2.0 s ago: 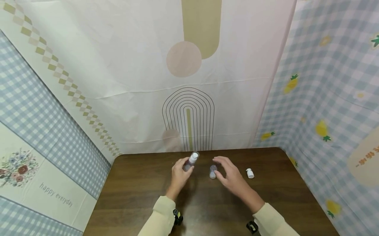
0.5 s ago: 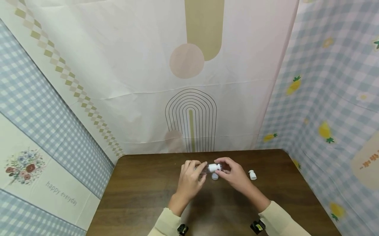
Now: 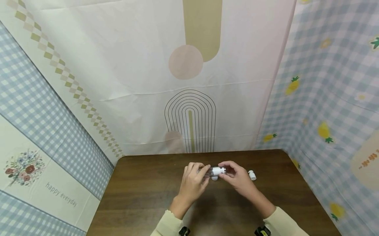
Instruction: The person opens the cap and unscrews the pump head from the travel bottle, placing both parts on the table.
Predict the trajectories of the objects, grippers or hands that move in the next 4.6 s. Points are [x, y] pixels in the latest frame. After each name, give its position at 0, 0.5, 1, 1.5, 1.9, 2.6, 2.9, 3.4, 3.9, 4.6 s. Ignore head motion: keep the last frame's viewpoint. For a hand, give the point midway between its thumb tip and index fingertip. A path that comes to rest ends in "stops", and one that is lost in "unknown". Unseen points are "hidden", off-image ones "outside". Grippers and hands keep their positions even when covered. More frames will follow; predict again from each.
clear plastic cap: [221, 170] [222, 171] [223, 170] [225, 167] [234, 161] [239, 167] [241, 171] [238, 179] [237, 183] [237, 185]
right hand: [220, 170] [220, 170] [223, 169] [227, 166] [235, 159] [239, 165] [239, 171] [238, 179] [238, 182] [237, 183]

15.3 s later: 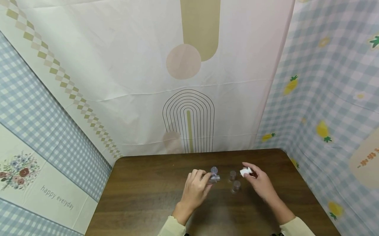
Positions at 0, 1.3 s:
white pump head: [246, 172] [256, 179]
right hand: [244, 168] [257, 177]

